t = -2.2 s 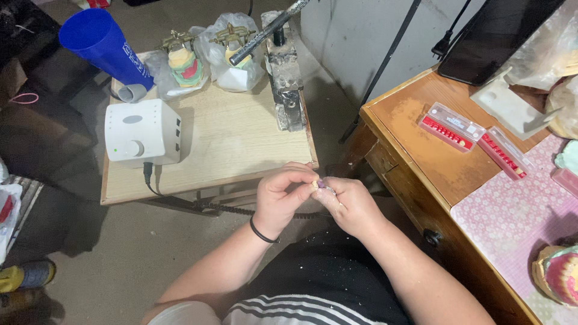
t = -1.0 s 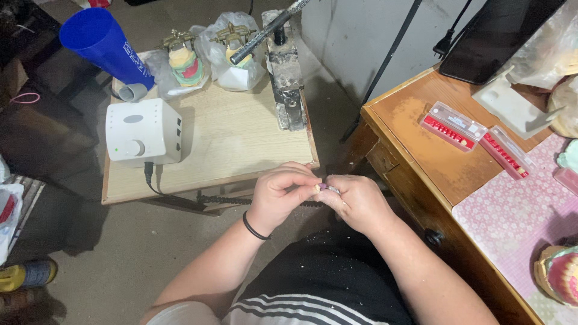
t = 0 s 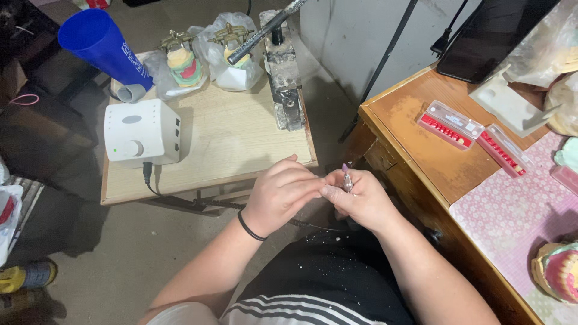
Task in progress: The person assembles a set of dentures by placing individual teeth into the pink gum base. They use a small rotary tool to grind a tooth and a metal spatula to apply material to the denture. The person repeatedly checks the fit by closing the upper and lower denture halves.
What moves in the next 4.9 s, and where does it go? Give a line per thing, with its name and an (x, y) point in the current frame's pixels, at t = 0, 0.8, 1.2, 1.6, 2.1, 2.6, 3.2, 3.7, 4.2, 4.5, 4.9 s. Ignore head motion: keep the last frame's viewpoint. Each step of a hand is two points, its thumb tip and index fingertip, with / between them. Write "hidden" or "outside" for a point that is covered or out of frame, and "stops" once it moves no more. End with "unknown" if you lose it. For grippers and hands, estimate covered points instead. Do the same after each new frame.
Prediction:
gray rotary tool handpiece: (348, 185) (341, 178) (343, 176) (338, 178) (341, 182) (258, 140) (228, 132) (236, 127) stops
left hand: (321, 192)/(324, 184) (316, 192)/(317, 185) (209, 152)/(212, 156) (171, 161)/(180, 163) (272, 200)/(272, 202) (259, 175)/(260, 170) (230, 156)/(228, 152) (302, 141)/(307, 143) (353, 128)/(359, 131) (569, 228)/(559, 219) outside/(569, 207)
right hand: (321, 190)/(322, 192) (320, 192)/(334, 178) (326, 193)/(345, 173) (313, 198)/(334, 181) (311, 171)/(327, 159) (314, 162)/(325, 154) (318, 170)/(316, 154) (309, 183)/(306, 158) (374, 211)/(379, 182) outside outside

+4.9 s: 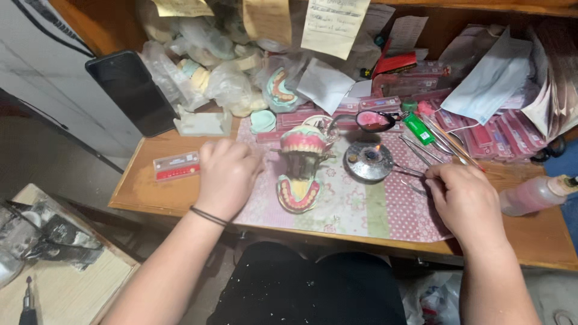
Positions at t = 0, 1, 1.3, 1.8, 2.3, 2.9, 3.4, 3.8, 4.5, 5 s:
dentures on hinged metal articulator: (302, 167) (300, 169) (305, 202) (298, 207) (297, 212) stops
metal wax spatula: (415, 175) (421, 174) (426, 169) (417, 164) (427, 143) (389, 180) (378, 188) (378, 187) (422, 139) (393, 174)
left hand: (264, 164)/(256, 166) (305, 134)/(296, 116) (320, 153)/(312, 131) (324, 167)/(325, 161) stops
right hand: (431, 182)/(430, 179) (397, 162)/(398, 149) (423, 163)/(407, 156) (425, 160)/(411, 157) (427, 134)/(414, 134) (401, 180)/(386, 177) (385, 196)/(373, 190) (386, 196)/(374, 190) (430, 133)/(415, 134) (404, 174)/(389, 171)

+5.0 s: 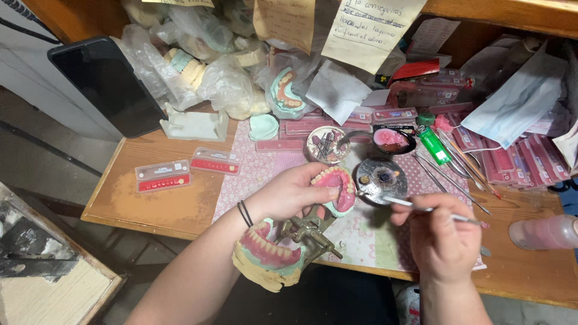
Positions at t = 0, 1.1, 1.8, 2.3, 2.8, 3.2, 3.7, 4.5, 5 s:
metal wax spatula: (424, 209) (411, 222) (404, 220) (410, 220) (460, 172) (449, 186) (412, 217) (415, 225) (416, 218)
right hand: (437, 211)/(417, 203) (420, 230)/(401, 221) (413, 229)/(397, 220) (420, 231)/(403, 220) (463, 165)/(445, 161) (469, 186)/(443, 179) (419, 225)/(402, 215) (422, 233)/(405, 224) (425, 225)/(409, 218)

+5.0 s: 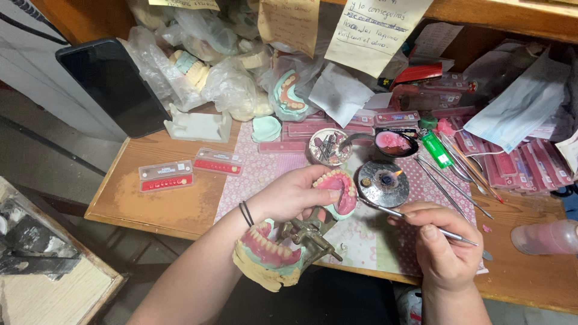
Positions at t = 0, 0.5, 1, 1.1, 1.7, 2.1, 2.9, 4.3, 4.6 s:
dentures on hinged metal articulator: (301, 233) (301, 232) (301, 232) (300, 232) (301, 231) (301, 233) (280, 221) (102, 262) (111, 254)
metal wax spatula: (416, 221) (415, 226) (410, 225) (412, 226) (471, 180) (472, 182) (440, 211) (419, 232) (419, 232)
left hand: (338, 195)/(342, 186) (338, 195)/(343, 184) (338, 194)/(343, 182) (338, 194)/(342, 184) (338, 196)/(344, 185) (338, 195)/(342, 186) (312, 176)/(314, 167) (107, 193)/(111, 174) (120, 191)/(123, 172)
right hand: (425, 228)/(409, 221) (423, 234)/(406, 227) (414, 231)/(400, 223) (416, 233)/(402, 225) (473, 177)/(462, 169) (473, 180)/(462, 172) (440, 212)/(434, 206) (168, 308)/(139, 278) (227, 215)/(225, 209)

